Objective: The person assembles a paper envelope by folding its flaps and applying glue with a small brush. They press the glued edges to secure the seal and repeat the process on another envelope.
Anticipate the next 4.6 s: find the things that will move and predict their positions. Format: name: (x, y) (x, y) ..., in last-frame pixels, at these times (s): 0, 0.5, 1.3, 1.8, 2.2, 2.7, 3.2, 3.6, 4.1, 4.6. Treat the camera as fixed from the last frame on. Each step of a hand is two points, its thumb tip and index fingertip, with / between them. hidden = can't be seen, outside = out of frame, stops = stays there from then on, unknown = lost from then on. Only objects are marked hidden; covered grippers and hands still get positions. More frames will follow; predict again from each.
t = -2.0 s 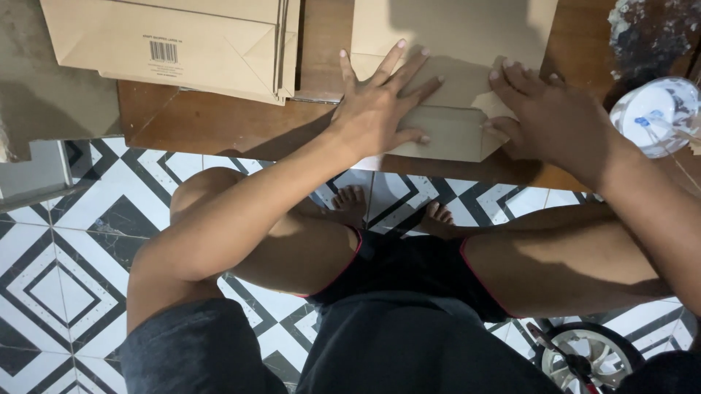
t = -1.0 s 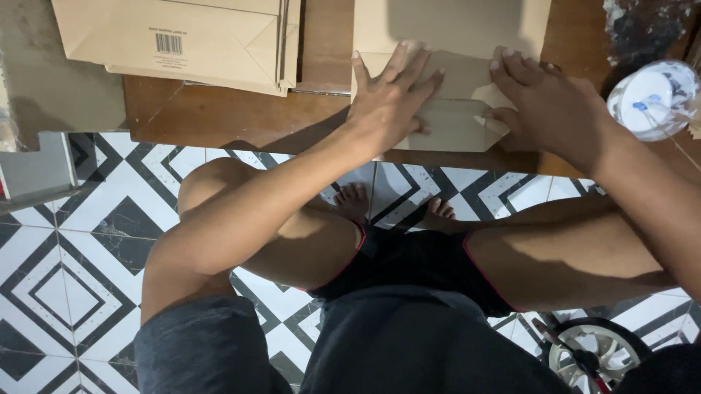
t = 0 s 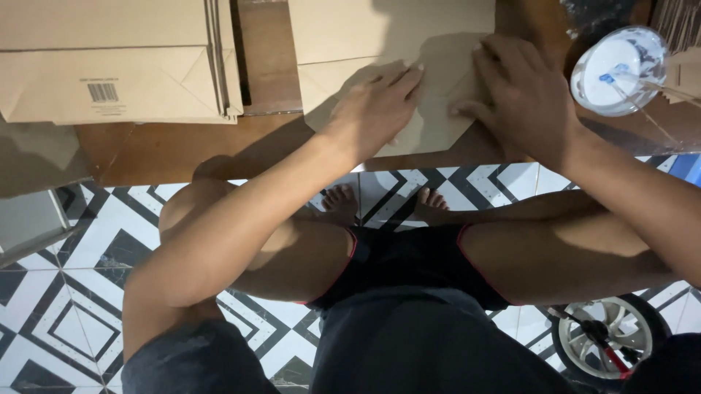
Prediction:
brown paper envelope with folded flaps: (394, 57) (395, 56) (392, 61) (390, 64) (390, 65) (391, 66) (386, 71) (385, 73) stops
left hand: (396, 113)/(414, 74) (432, 131)/(438, 86) (429, 139)/(440, 94) (427, 141)/(437, 92) stops
right hand: (455, 106)/(479, 48) (458, 110)/(480, 51) (465, 118)/(457, 88) (460, 107)/(462, 77) (473, 99)/(467, 75) (478, 86)/(472, 67) (479, 77)/(475, 64) (485, 76)/(479, 54) (461, 105)/(451, 88) (470, 81)/(466, 70)

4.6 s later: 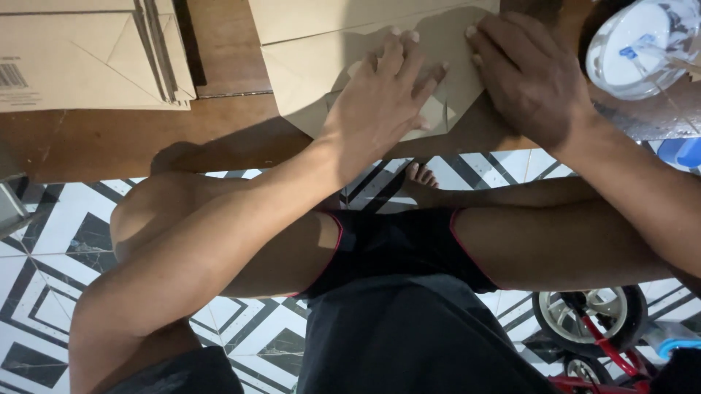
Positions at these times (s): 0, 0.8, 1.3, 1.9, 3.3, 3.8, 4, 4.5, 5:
brown paper envelope with folded flaps: (376, 38) (386, 30) (379, 37) (383, 41) (382, 29) (388, 13) (404, 8) outside outside
left hand: (424, 113)/(436, 54) (372, 97)/(370, 44) (325, 96)/(294, 50) (311, 95)/(320, 67) (274, 96)/(305, 55) (273, 71)/(312, 37) (300, 73)/(324, 43) (333, 69)/(333, 22) (350, 92)/(341, 33)
right hand: (481, 46)/(477, 31) (488, 33)/(485, 10) (494, 27)/(491, 19) (491, 25)/(490, 11) (494, 31)/(484, 23) (486, 35)/(486, 7) (448, 78)/(448, 28) (484, 45)/outside (482, 8)/outside

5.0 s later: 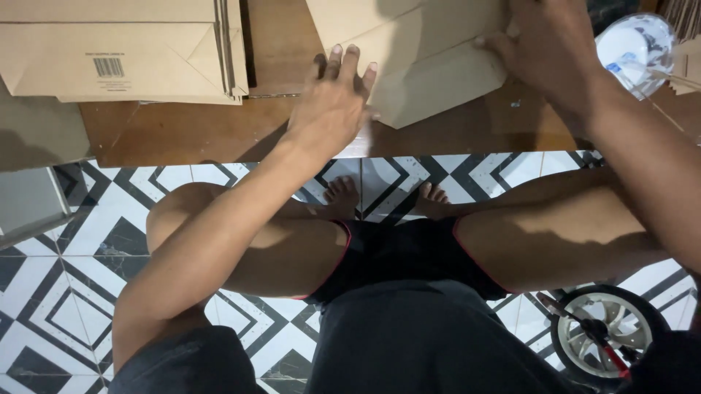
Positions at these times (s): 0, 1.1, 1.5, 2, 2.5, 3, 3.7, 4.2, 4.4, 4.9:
brown paper envelope with folded flaps: (407, 31) (414, 6) (409, 3) (416, 13) (437, 44) (439, 44) (436, 43) (436, 38) stops
small blue-tipped glue brush: (653, 101) (653, 101) (628, 87) (668, 81) (486, 140) (475, 143) (522, 123) (547, 111) (486, 136) (503, 128)
left hand: (375, 110)/(368, 61) (382, 109)/(379, 72) (386, 108)/(408, 69) (388, 117)/(405, 71) (389, 119)/(417, 80) (397, 120)/(415, 83) (397, 127)/(416, 83) (404, 129)/(417, 85) (402, 128)/(417, 87) (401, 128)/(416, 92)
right hand: (488, 40)/outside (640, 81)/(656, 62) (618, 99)/(638, 78) (667, 90)/(673, 78) (494, 153)/(492, 141) (489, 153)/(487, 145) (524, 136)/(526, 131) (543, 128)/(546, 116) (497, 147)/(498, 146) (512, 143)/(511, 139)

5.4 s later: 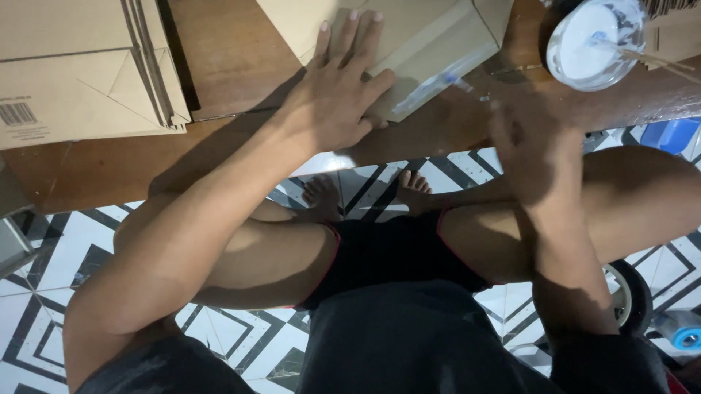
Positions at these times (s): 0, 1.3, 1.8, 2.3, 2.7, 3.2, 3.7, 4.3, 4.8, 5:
brown paper envelope with folded flaps: (392, 22) (382, 0) outside outside outside outside outside (343, 16) (340, 27) (342, 29)
small blue-tipped glue brush: (487, 102) (489, 92) (501, 93) (464, 117) (469, 123) (433, 136) (496, 92) (622, 53) stops
left hand: (373, 118)/(381, 76) (370, 123)/(383, 80) (370, 122)/(378, 79) (360, 121)/(377, 80) (353, 122)/(375, 82) (363, 121)/(376, 81) (365, 123)/(380, 78) (360, 81)/(362, 50) (360, 99)/(396, 74) (358, 100)/(397, 88)
right hand: (495, 115)/(494, 103) (488, 113)/(486, 97) (501, 111)/(504, 104) (478, 125)/(475, 120) (481, 126)/(478, 117) (447, 138)/(445, 130) (501, 100)/(499, 90) (636, 75)/(642, 64) (638, 44)/(639, 40) (672, 39)/(665, 46)

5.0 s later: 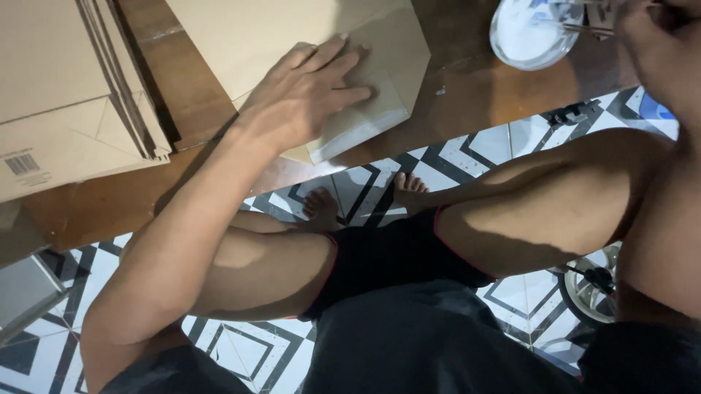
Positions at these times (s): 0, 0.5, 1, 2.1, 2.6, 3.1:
brown paper envelope with folded flaps: (303, 42) (312, 64) (312, 69) stops
small blue-tipped glue brush: (586, 28) (446, 92) (444, 90) (450, 87) (449, 106) (450, 107)
left hand: (329, 106)/(365, 90) (337, 106)/(364, 89) (348, 96)/(371, 72) (352, 101)/(364, 76) stops
right hand: (628, 9)/(624, 17) (464, 90)/(463, 79) (462, 88)/(461, 76) (467, 92)/(462, 71) (470, 107)/(463, 90) (467, 108)/(471, 101)

